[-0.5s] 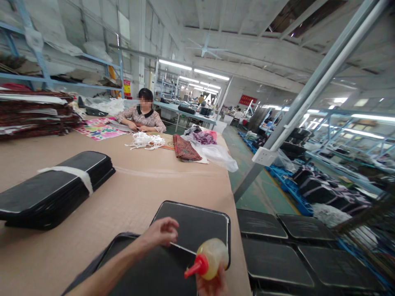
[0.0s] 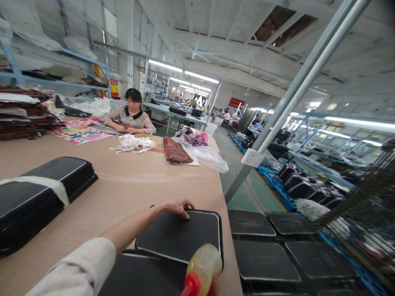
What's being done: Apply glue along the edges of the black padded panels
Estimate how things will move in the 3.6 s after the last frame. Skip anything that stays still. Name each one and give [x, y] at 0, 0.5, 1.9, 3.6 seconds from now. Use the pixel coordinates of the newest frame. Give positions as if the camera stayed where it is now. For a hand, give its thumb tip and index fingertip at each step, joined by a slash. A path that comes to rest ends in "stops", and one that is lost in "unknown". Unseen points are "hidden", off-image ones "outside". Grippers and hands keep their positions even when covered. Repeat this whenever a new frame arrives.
glue squeeze bottle with red nozzle: [232, 270] [266, 270] [276, 292] hidden
black padded panel with white edging: [180, 236] [164, 243] [145, 264] [142, 251]
left hand: [189, 219]/[196, 212] [176, 218]/[184, 218] [161, 229]/[171, 231] [159, 225]/[167, 225]

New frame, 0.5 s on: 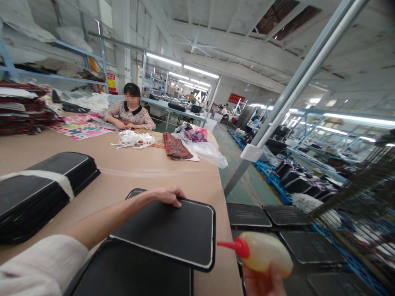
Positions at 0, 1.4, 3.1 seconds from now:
glue squeeze bottle with red nozzle: [262, 253] [270, 269] hidden
black padded panel with white edging: [168, 230] [152, 248] [148, 238]
left hand: [179, 208]/[186, 208] [166, 217]/[174, 219] [163, 214]/[170, 215]
right hand: [276, 260]/[271, 249] [274, 276]/[290, 255] unknown

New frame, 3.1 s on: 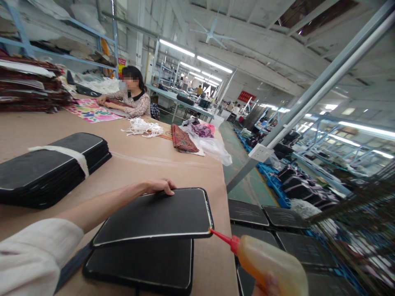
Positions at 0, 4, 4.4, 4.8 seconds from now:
black padded panel with white edging: [159, 216] [174, 211] [174, 219] [174, 221]
left hand: [174, 198]/[180, 200] [177, 187]/[177, 188] [179, 190]/[178, 190] unknown

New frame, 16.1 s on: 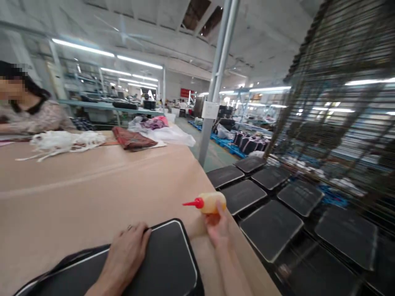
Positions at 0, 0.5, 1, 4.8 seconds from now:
left hand: [148, 230]/[148, 235] [144, 231]/[150, 229] [149, 232]/[148, 233] outside

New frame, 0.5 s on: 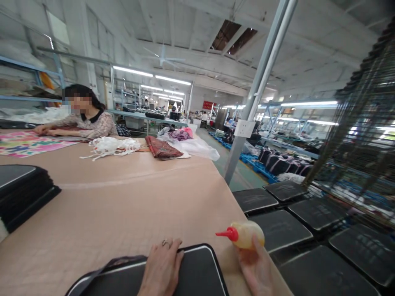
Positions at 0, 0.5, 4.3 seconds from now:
left hand: [181, 249]/[183, 247] [191, 254]/[187, 253] outside
right hand: [254, 234]/[248, 227] [263, 238]/[253, 228] unknown

